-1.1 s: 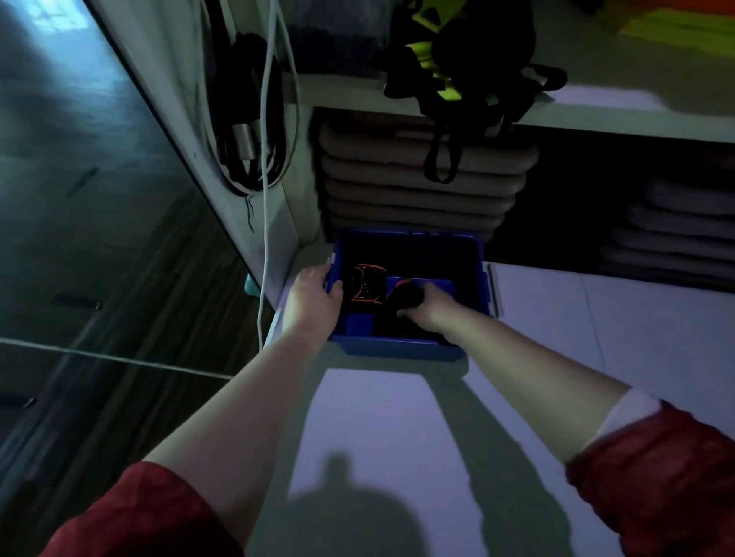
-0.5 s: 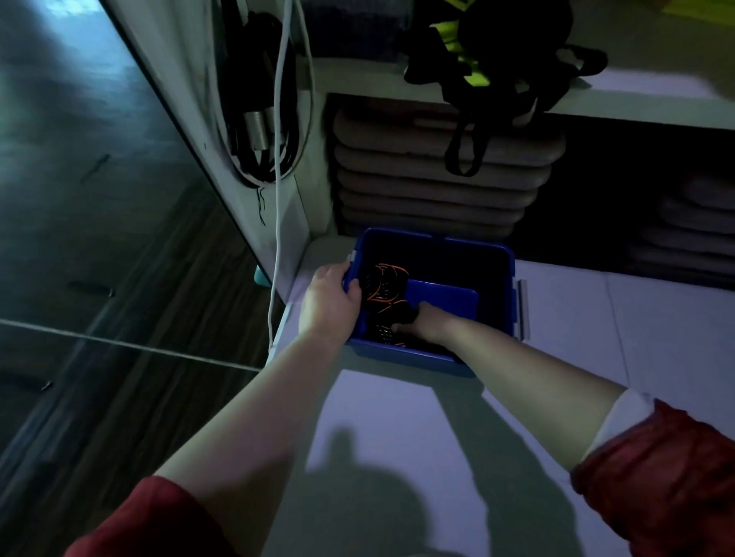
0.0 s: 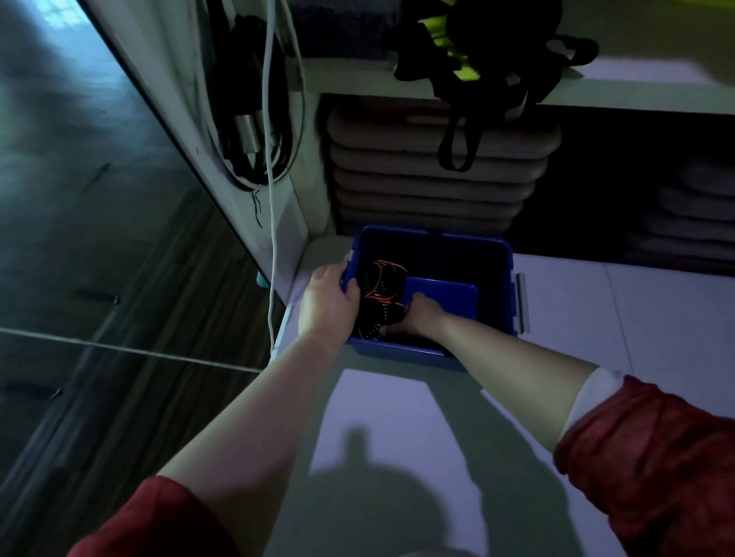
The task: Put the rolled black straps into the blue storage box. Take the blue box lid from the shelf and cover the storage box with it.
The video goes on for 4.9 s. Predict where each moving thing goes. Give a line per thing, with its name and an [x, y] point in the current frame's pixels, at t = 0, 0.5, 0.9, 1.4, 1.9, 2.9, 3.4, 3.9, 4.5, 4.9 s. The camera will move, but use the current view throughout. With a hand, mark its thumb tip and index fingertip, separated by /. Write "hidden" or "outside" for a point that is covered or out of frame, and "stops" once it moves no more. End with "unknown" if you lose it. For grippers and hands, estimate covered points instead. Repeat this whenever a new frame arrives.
rolled black strap with orange trim: [378, 318] [379, 322] [402, 332] [402, 332] [402, 332] [402, 332] [402, 332] hidden hidden hidden
blue box lid with black handle: hidden hidden hidden hidden hidden hidden outside [436, 270] [436, 290] [425, 294]
left hand: [350, 278]/[346, 262] [351, 284]/[346, 268] [372, 294]/[359, 263] outside unknown
right hand: [380, 332]/[406, 307] [390, 331]/[402, 313] [431, 335]/[428, 316] outside unknown

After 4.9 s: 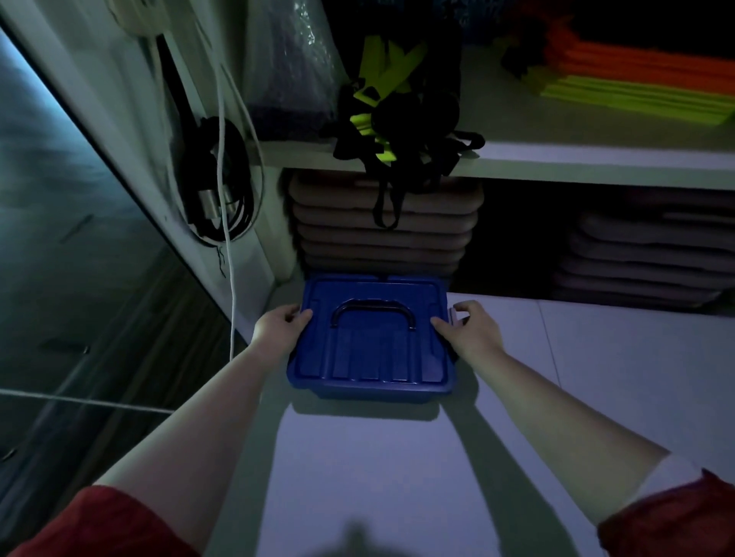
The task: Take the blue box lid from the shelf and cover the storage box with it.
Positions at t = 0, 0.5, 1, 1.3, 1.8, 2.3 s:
left hand: [311, 308]/[300, 307] [315, 309]/[302, 332] [307, 333]/[308, 336] [315, 330]/[312, 335] [317, 330]/[308, 336] [312, 324]/[308, 327]
right hand: [432, 317]/[454, 309] [432, 323]/[452, 329] [438, 327]/[457, 323] [438, 317]/[448, 327] [432, 325]/[443, 335] [435, 326]/[443, 336]

